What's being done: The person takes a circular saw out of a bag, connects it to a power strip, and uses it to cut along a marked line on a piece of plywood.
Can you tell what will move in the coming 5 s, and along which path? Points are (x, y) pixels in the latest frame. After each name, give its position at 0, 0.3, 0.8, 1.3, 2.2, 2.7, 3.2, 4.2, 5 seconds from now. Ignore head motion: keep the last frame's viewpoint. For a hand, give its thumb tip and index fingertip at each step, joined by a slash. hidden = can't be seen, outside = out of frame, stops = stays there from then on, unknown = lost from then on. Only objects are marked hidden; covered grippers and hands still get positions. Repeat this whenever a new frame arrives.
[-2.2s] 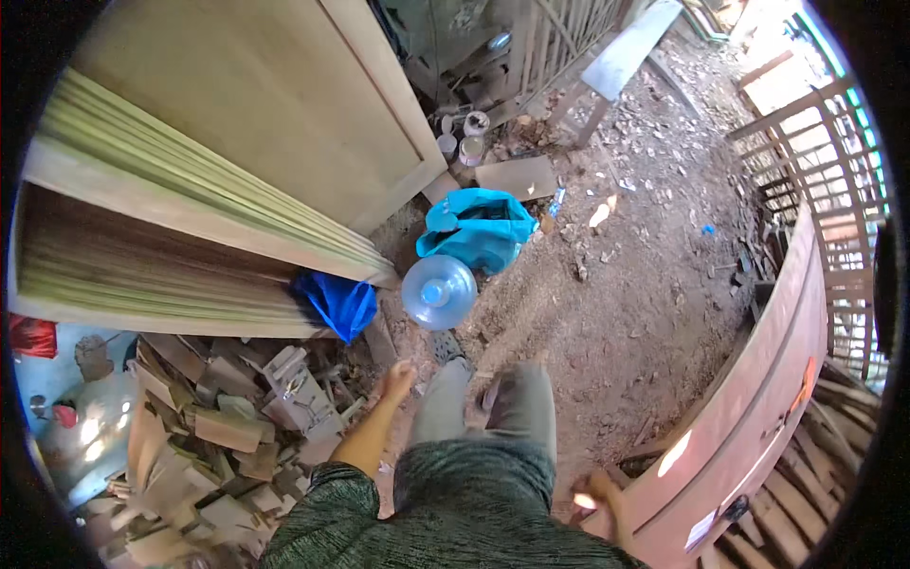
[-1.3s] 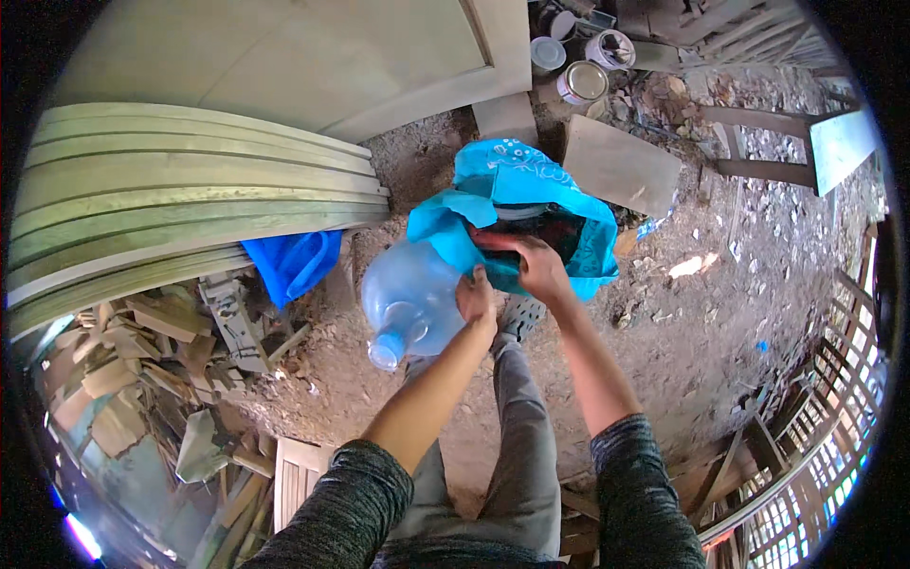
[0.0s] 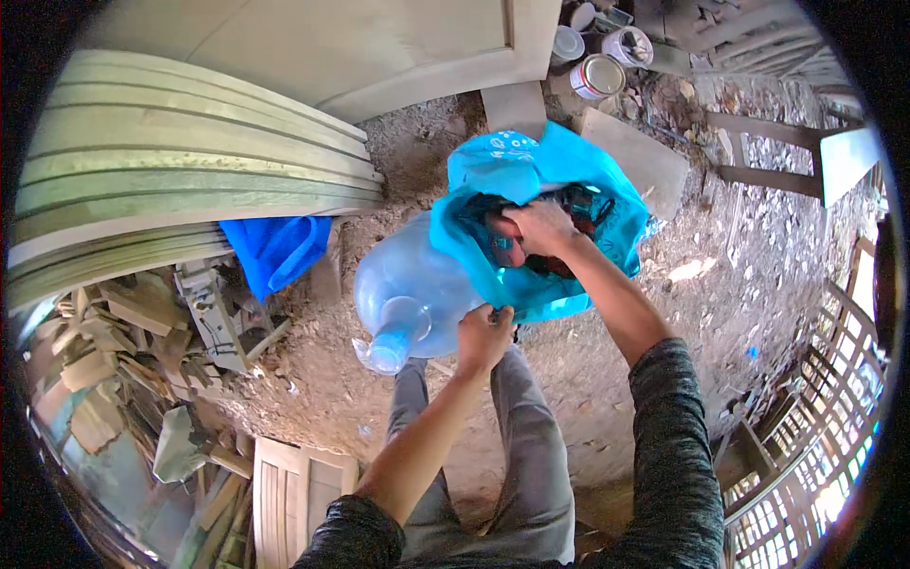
red and grey circular saw: (532, 232) (532, 218) (527, 212) (538, 230) (556, 266) (580, 311) (660, 446) outside outside
turquoise fabric bag: (540, 220) (546, 203) (537, 214) (548, 214) (550, 213) (542, 200) (559, 225) stops
left hand: (511, 306)/(505, 317) (500, 230)/(477, 201) (426, 174)/(417, 170) (443, 184)/(431, 184) (463, 204)/(450, 197) (451, 176)/(432, 173) (448, 201)/(415, 172) outside outside
right hand: (519, 246)/(513, 219) (520, 240)/(517, 213) (513, 237)/(512, 228) (523, 270)/(515, 260) (557, 325)/(551, 313) (585, 393)/(581, 375) (627, 508)/(645, 479) outside outside

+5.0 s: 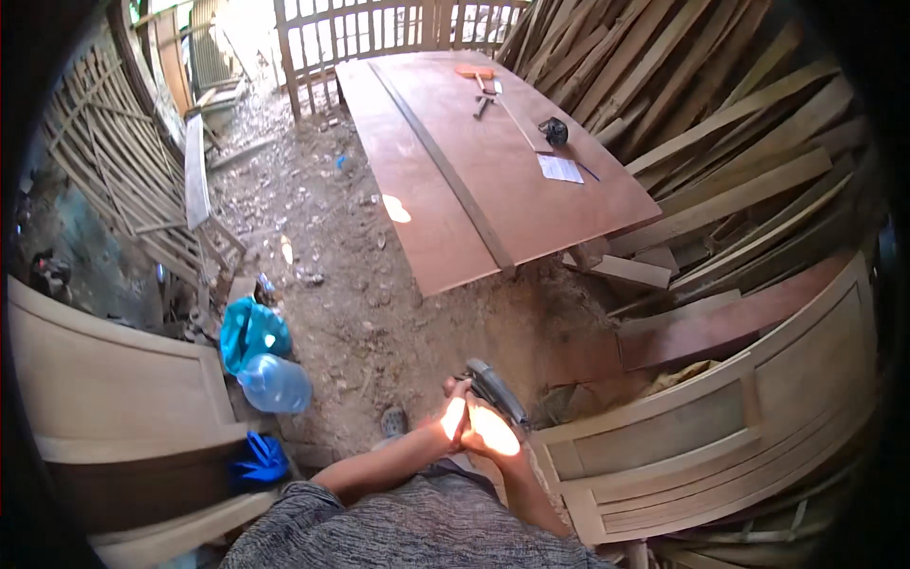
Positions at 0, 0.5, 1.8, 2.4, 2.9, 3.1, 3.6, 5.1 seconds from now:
red and grey circular saw: (488, 394) (448, 379) (461, 358) (425, 364) (470, 377) (479, 344) (454, 359) (432, 386)
left hand: (474, 386)/(490, 395) (404, 357)/(404, 372) (436, 378)/(437, 370) (439, 383)/(422, 354) (443, 389)/(456, 353) (426, 338)/(456, 327) (473, 378)/(462, 344) (437, 396)/(449, 374)
right hand: (455, 424)/(463, 397) (506, 436)/(506, 419) (474, 442)/(471, 421) (530, 382)/(526, 373) (483, 373)/(473, 381) (479, 418)/(449, 432) (592, 349)/(582, 339) (562, 285)/(553, 289)

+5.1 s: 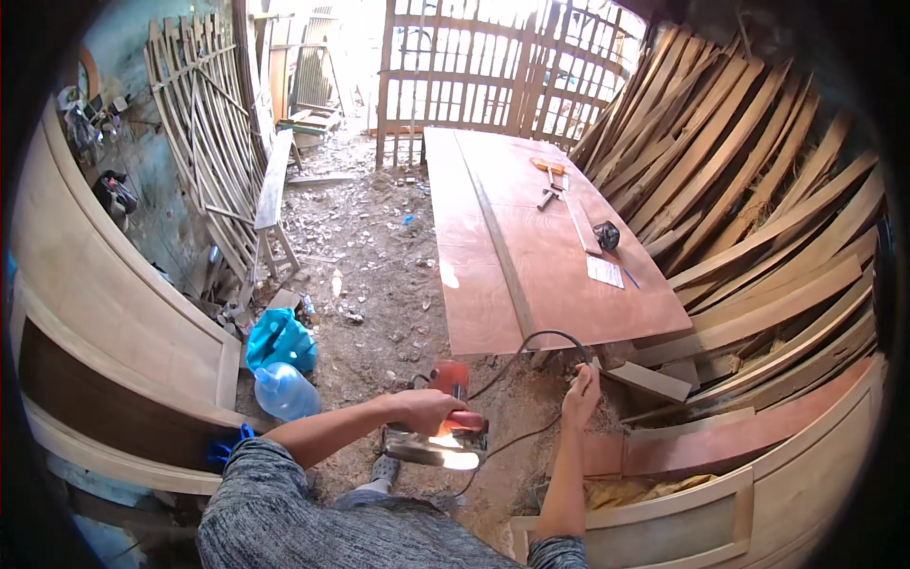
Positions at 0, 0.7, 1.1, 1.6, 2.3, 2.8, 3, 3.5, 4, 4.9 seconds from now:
red and grey circular saw: (441, 424) (438, 367) (428, 408) (458, 404) (389, 372) (240, 440) (239, 489) (277, 530) (287, 510) (280, 479)
left hand: (442, 433)/(459, 419) (444, 319)/(442, 336) (444, 418)/(446, 397) (442, 382)/(449, 366) (344, 357)/(351, 358) (186, 460)/(187, 470) (193, 500)/(198, 509) (248, 551)/(255, 559) (261, 532)/(269, 540) (268, 505)/(272, 506)
right hand: (581, 369)/(572, 371) (452, 469)/(444, 465) (536, 376)/(531, 374) (451, 450)/(449, 450) (368, 470)/(373, 448) (495, 448)/(497, 454) (469, 422)/(478, 429) (396, 361)/(422, 362) (391, 391)/(398, 388) (383, 335)/(392, 329)

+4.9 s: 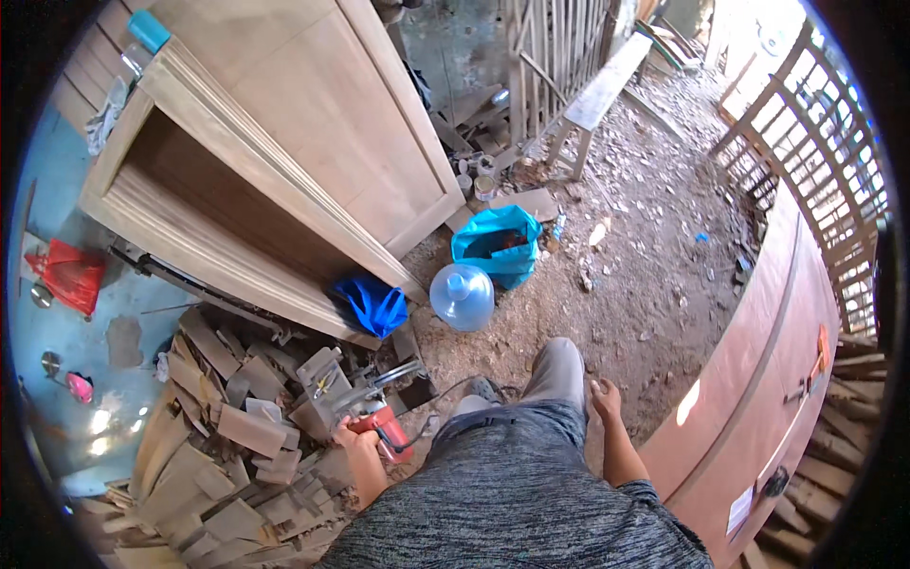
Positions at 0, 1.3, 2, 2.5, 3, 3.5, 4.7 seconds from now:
red and grey circular saw: (381, 405) (527, 293) (542, 280) (529, 279) (473, 331) (420, 387) (403, 407)
white power strip with black cable: hidden (444, 153) (443, 162) (467, 141) (551, 147) (593, 330) (560, 394)
left hand: (349, 415)/(351, 422) (516, 300)/(520, 300) (522, 292)/(525, 290) (508, 288)/(512, 286) (455, 343)/(460, 341) (407, 377)/(408, 386) (372, 401)/(370, 408)
right hand: (593, 384)/(604, 380) (465, 170)/(456, 164) (442, 160)/(441, 158) (473, 106)/(468, 103) (564, 114)/(560, 110) (614, 277)/(612, 276) (489, 468)/(496, 460)

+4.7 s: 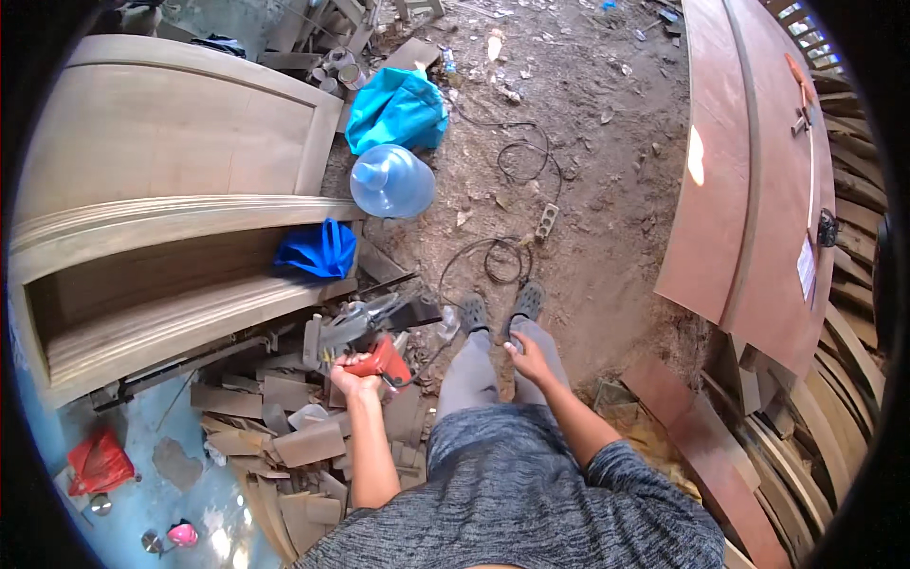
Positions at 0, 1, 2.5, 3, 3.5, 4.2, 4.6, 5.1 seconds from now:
red and grey circular saw: (377, 339) (455, 326) (512, 382) (508, 391) (529, 404) (540, 423) (546, 435) (531, 419)
left hand: (344, 354)/(345, 363) (426, 347)/(433, 337) (475, 371)/(490, 370) (476, 373)/(491, 371) (481, 381)/(497, 382) (481, 423)/(501, 414) (493, 451)/(522, 416) (450, 416)/(472, 403)
right hand: (510, 346)/(514, 331) (521, 284)/(521, 278) (550, 420)/(568, 403) (541, 424)/(562, 409) (565, 433)/(569, 423) (598, 460)/(619, 447) (597, 472)/(612, 464) (598, 466)/(612, 457)

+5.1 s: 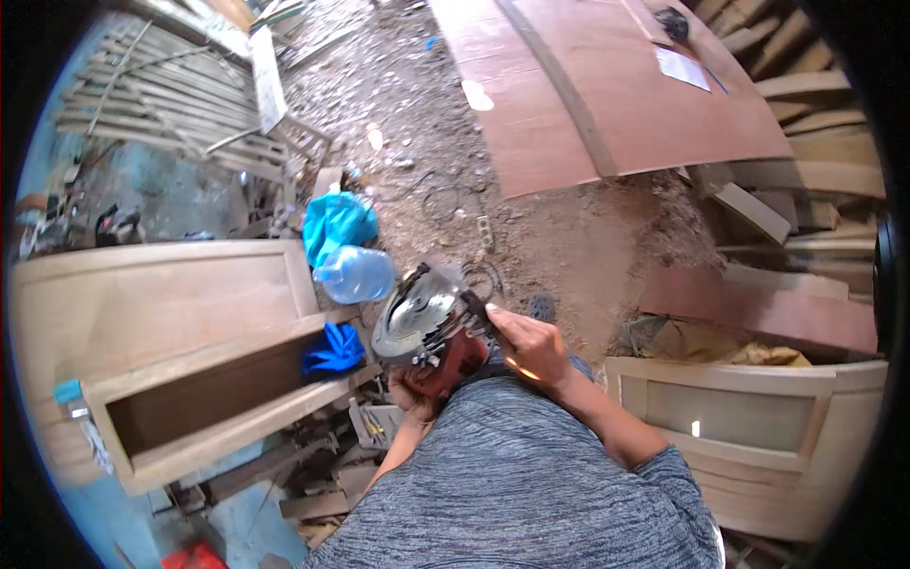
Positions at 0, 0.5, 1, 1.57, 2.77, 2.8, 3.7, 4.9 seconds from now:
red and grey circular saw: (431, 327) (454, 296) (430, 258) (440, 193) (524, 161) (527, 160) (538, 169) (533, 163)
left hand: (400, 368)/(412, 352) (407, 326)/(409, 327) (389, 281)/(391, 265) (411, 192)/(416, 173) (490, 146)/(505, 143) (491, 146)/(508, 144) (513, 132)/(512, 134) (515, 126)/(506, 125)
right hand: (503, 333)/(495, 312) (526, 322)/(530, 287) (496, 302)/(512, 255) (469, 253)/(511, 215) (465, 216)/(499, 225) (464, 214)/(498, 223) (479, 195)/(497, 219) (482, 196)/(501, 214)

